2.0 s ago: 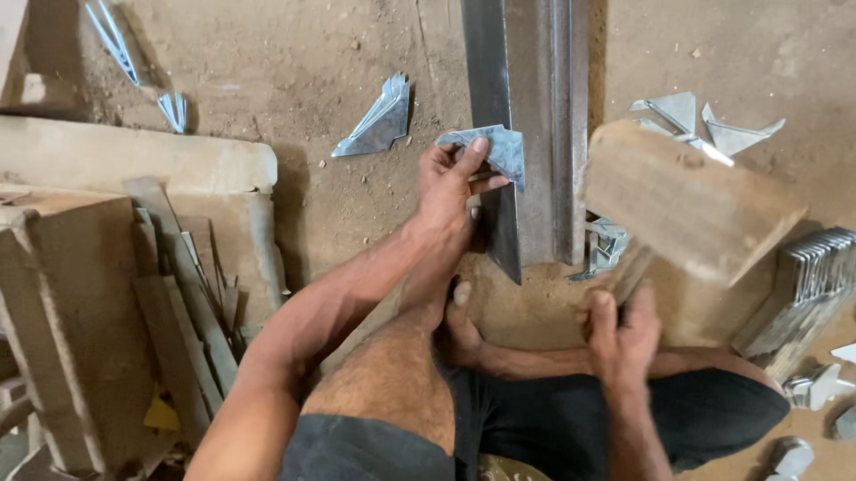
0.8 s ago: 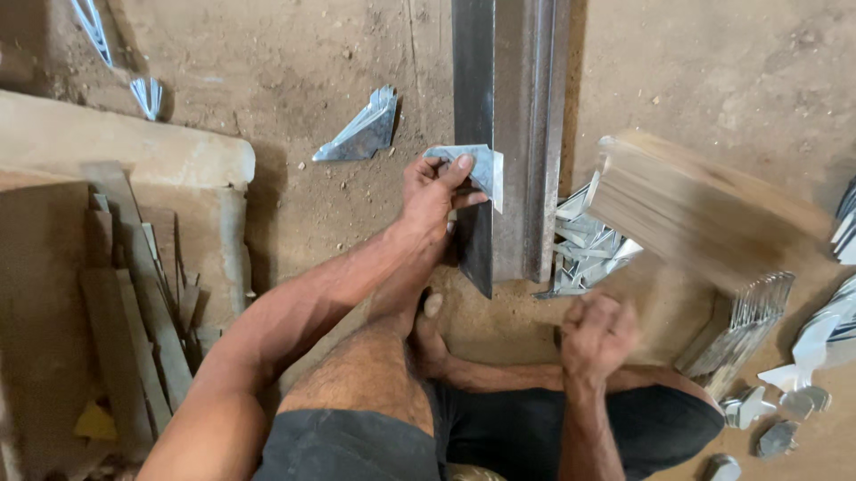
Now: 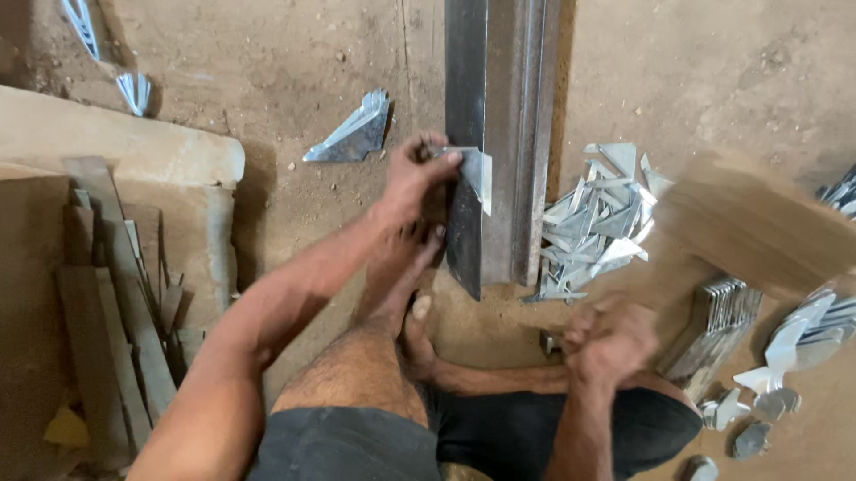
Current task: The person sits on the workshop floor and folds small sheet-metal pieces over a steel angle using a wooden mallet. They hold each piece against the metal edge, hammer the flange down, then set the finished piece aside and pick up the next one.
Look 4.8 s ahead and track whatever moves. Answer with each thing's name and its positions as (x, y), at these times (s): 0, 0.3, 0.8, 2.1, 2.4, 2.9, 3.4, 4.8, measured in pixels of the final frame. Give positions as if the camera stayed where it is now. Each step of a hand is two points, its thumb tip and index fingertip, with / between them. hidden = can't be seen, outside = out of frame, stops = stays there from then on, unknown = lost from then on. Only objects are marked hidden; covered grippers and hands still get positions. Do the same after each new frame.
wooden mallet: (749, 234) (747, 305) (680, 208) (641, 227) (618, 219) (571, 240) (585, 224) (727, 328)
triangular sheet-metal piece: (472, 171) (478, 173) (477, 169) (538, 180) (538, 177) hidden hidden hidden
triangular sheet-metal piece: (357, 138) (357, 138) (357, 138) (357, 138) (357, 138) (357, 138) (442, 162) (475, 196)
left hand: (460, 159)/(452, 146) (476, 173)/(458, 145) (479, 174)/(461, 147) (503, 212)/(508, 197) (500, 213)/(507, 197) (411, 165)/(417, 132) (429, 173)/(429, 148) (467, 201)/(474, 182)
right hand: (636, 308)/(608, 306) (581, 312)/(560, 310) (579, 267)/(546, 281) (583, 283)/(601, 264) (581, 279)/(601, 263) (542, 307)/(558, 286) (539, 307)/(548, 289) (608, 355)/(593, 347)

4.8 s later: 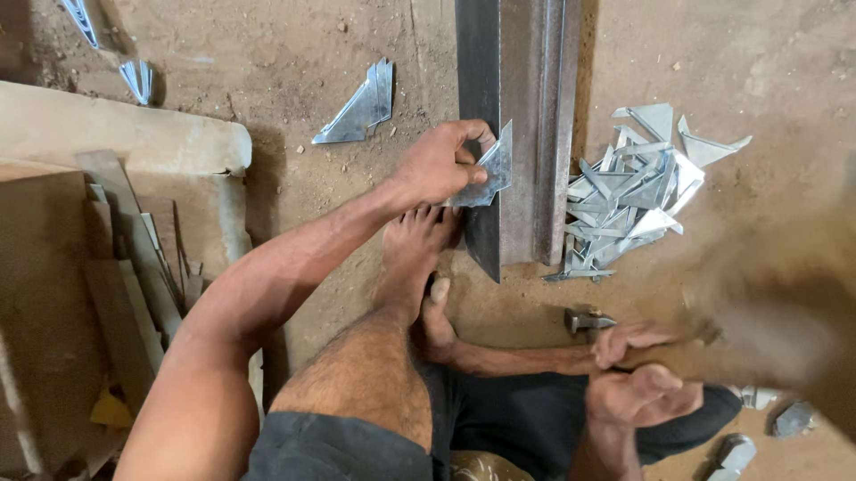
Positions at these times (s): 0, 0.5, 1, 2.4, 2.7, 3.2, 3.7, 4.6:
wooden mallet: (782, 314) (709, 259) (757, 186) (688, 157) (657, 163) (590, 219) (593, 220) (631, 242)
triangular sheet-metal piece: (492, 171) (495, 168) (492, 166) (548, 131) (546, 132) (522, 141) (490, 152) (490, 138)
left hand: (483, 177)/(491, 156) (482, 177)/(482, 158) (486, 171)/(477, 158) (535, 111)/(536, 93) (531, 111)/(533, 93) (524, 245)/(534, 232) (485, 159)/(482, 153) (474, 133)/(465, 127)
right hand: (641, 343)/(623, 333) (609, 297)/(580, 299) (641, 277)/(602, 283) (618, 262)/(625, 247) (602, 268)/(622, 246) (571, 293)/(603, 268) (563, 256)/(596, 235) (574, 288)/(586, 281)

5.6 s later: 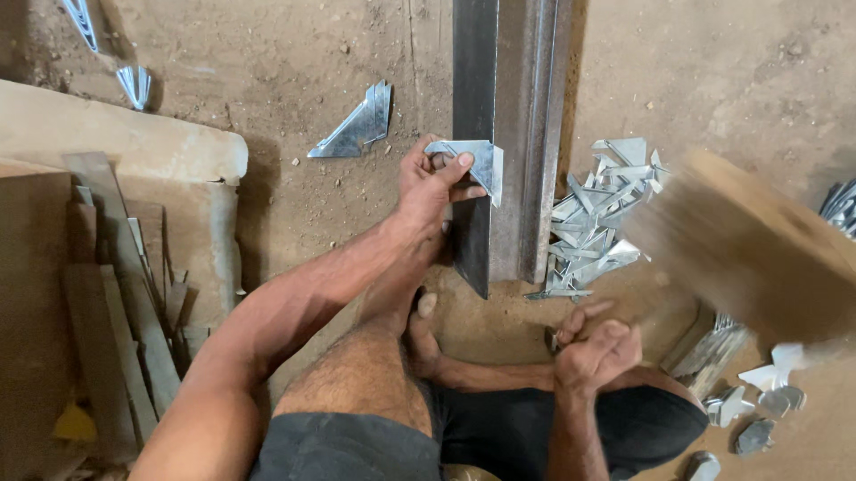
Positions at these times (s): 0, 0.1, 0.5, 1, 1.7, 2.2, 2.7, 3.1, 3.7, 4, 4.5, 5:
wooden mallet: (749, 254) (738, 304) (749, 266) (780, 398) (738, 210) (632, 196) (611, 199) (633, 206) (642, 212) (647, 216) (731, 282) (529, 236)
triangular sheet-metal piece: (479, 163) (479, 163) (479, 162) (487, 160) (486, 156) (518, 165) (547, 174) (547, 178) (545, 179) (545, 178) hidden hidden
left hand: (468, 157)/(457, 155) (468, 157)/(457, 154) (468, 158)/(459, 151) (481, 163)/(465, 131) (489, 165)/(468, 135) (540, 182)/(559, 161) (513, 209)/(520, 196) (510, 212)/(515, 202) (510, 212)/(516, 199) (516, 208)/(522, 195) (538, 230)/(582, 215) (362, 152)/(352, 114)
right hand: (609, 315)/(579, 309) (595, 314)/(574, 306) (596, 306)/(564, 302) (725, 406)/(657, 355) (607, 269)/(564, 274) (577, 274)/(561, 279) (586, 288)/(574, 298) (583, 293)/(582, 284) (583, 290)/(581, 286) (597, 293)/(591, 292) (602, 327)/(601, 309) (507, 310)/(522, 300)

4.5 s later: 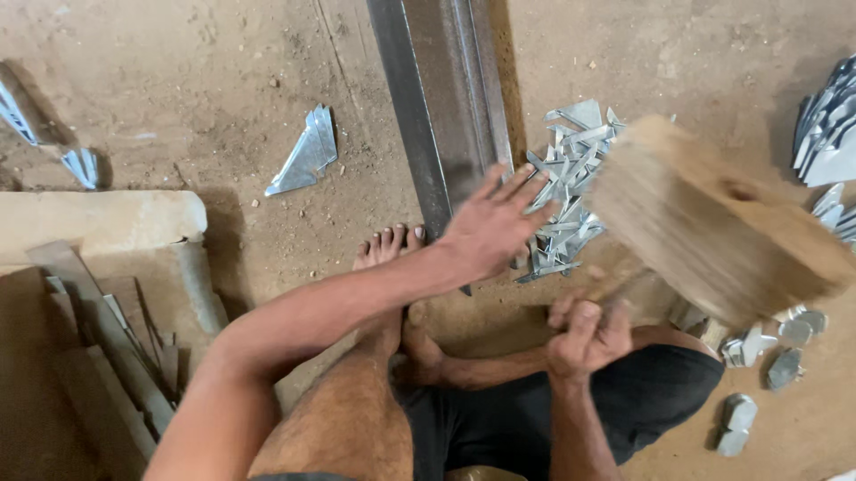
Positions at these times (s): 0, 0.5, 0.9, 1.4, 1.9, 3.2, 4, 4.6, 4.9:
wooden mallet: (709, 227) (506, 221) (553, 204) (543, 189) (531, 168) (725, 233) (611, 164) (636, 165) (599, 158)
triangular sheet-metal piece: (306, 158) (318, 146) (406, 192) (437, 192) (437, 192) (441, 185) (443, 183) (494, 157) (496, 153)
left hand: (505, 216)/(544, 192) (319, 177)/(299, 143) (392, 185)/(395, 165) (435, 194)/(433, 170) (435, 193)/(435, 168) (435, 192)/(429, 177) (440, 179)/(425, 183) (476, 137)/(479, 118) (476, 135)/(470, 119)
right hand: (590, 301)/(586, 283) (500, 301)/(514, 286) (527, 302)/(527, 304) (530, 285)/(529, 294) (538, 268)/(538, 261) (577, 287)/(550, 302) (551, 246)/(525, 270) (599, 283)/(595, 273) (571, 274)/(563, 274)

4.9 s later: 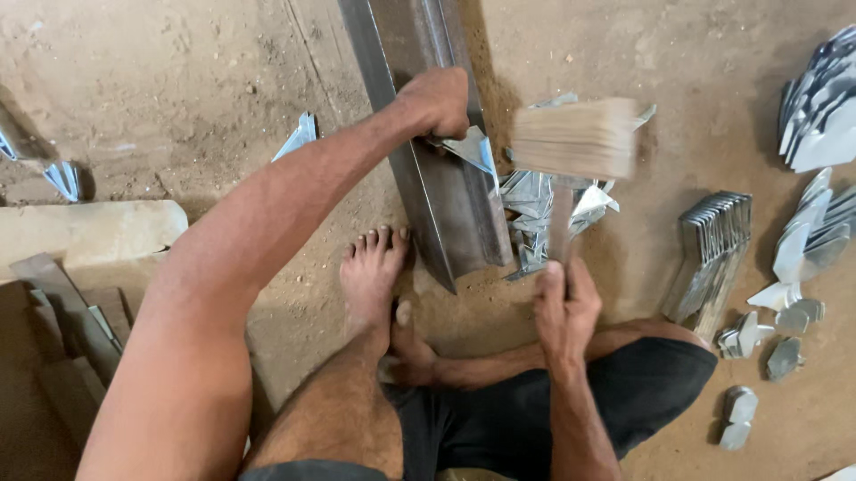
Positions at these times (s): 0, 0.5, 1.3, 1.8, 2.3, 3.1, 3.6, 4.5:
wooden mallet: (572, 147) (535, 173) (519, 197) (593, 199) (496, 186) (610, 149) (702, 200) (675, 170)
triangular sheet-metal piece: (473, 148) (468, 149) (411, 194) (409, 165) (404, 160) (412, 160) (413, 160) (419, 157)
left hand: (454, 131)/(447, 115) (449, 128)/(445, 119) (414, 201)/(412, 193) (390, 156)/(398, 158) (394, 157)/(397, 161) (397, 153)/(404, 154) (398, 152)/(405, 154) (418, 160)/(394, 139)
right hand: (551, 265)/(544, 265) (537, 277)/(542, 263) (493, 255)/(512, 233) (538, 292)/(541, 290) (517, 277)/(534, 273) (547, 261)/(527, 273) (575, 267)/(537, 274) (571, 248)/(526, 268)

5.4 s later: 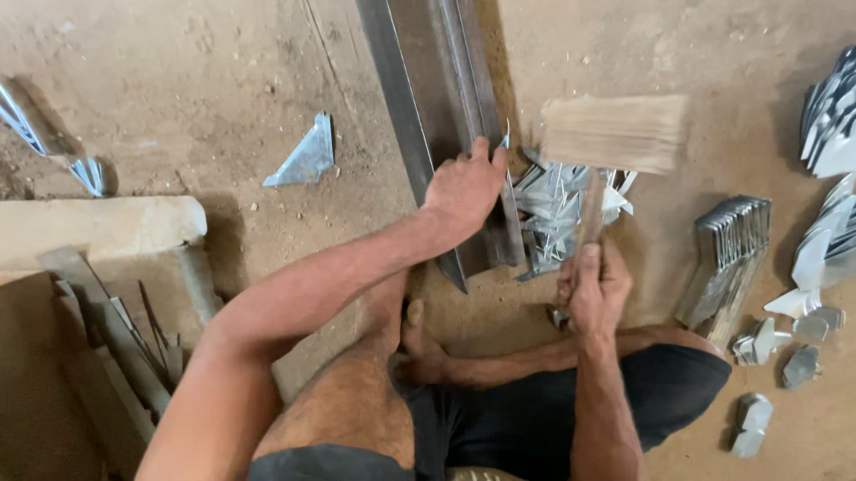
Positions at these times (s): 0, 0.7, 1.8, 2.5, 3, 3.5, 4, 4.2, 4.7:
wooden mallet: (611, 142) (608, 167) (646, 217) (525, 202) (543, 188) (546, 180) (559, 152) (568, 164) (645, 182)
triangular sheet-metal piece: (504, 142) (499, 158) hidden hidden hidden hidden hidden hidden hidden
triangular sheet-metal piece: (306, 158) (306, 158) (306, 158) (321, 144) (416, 178) (432, 190) stops
left hand: (477, 182)/(490, 157) (469, 199)/(473, 182) (485, 206)/(512, 184) (300, 168)/(283, 138) (407, 182)/(405, 159) (426, 198)/(428, 165) (425, 195)/(426, 159) (425, 196)/(427, 163) (425, 196)/(430, 172)
right hand: (589, 244)/(572, 246) (569, 256)/(563, 267) (580, 298)/(569, 304) (511, 284)/(505, 281) (531, 288)/(527, 288) (538, 275)/(534, 287) (540, 251)/(545, 260) (548, 261)/(552, 276) (574, 292)/(562, 293)

